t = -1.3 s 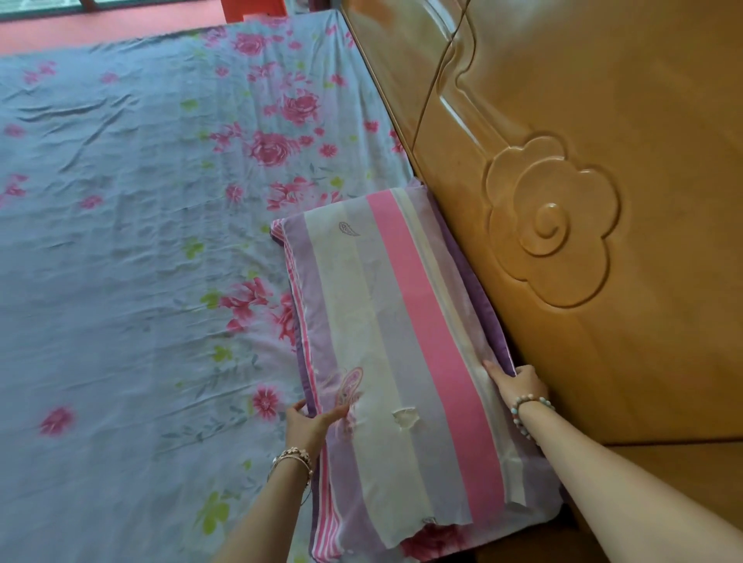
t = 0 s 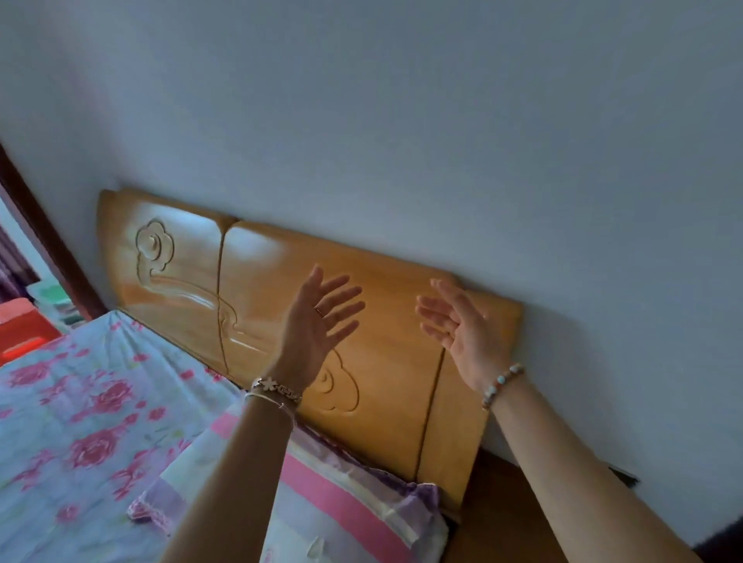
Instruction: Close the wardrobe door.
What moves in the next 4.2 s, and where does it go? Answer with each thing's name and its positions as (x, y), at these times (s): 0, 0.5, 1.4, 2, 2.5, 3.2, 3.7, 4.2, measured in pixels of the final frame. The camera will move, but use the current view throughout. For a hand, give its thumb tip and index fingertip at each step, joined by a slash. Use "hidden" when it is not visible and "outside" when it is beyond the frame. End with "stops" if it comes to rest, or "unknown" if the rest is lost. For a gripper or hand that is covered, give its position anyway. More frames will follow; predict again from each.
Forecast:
left hand: (322, 274)/(350, 279) (640, 273)/(661, 291) unknown
right hand: (436, 288)/(428, 290) outside unknown

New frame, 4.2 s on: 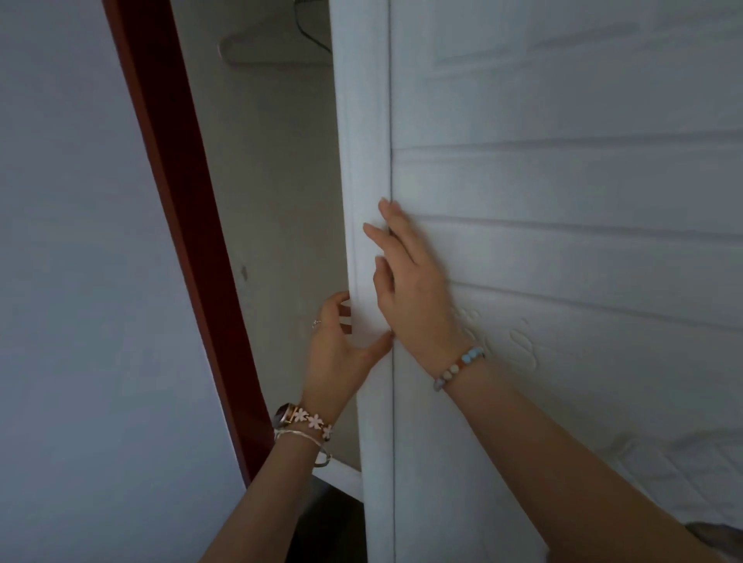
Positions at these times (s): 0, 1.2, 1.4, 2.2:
white sliding wardrobe door: (540, 279) (494, 261) (488, 266) (424, 254)
left hand: (396, 332)/(352, 292) (334, 304)/(304, 291) (315, 293)/(287, 291) (250, 290)/(246, 300)
right hand: (390, 263)/(376, 226) (406, 318)/(389, 271) (427, 314)/(413, 268) (382, 313)/(361, 273)

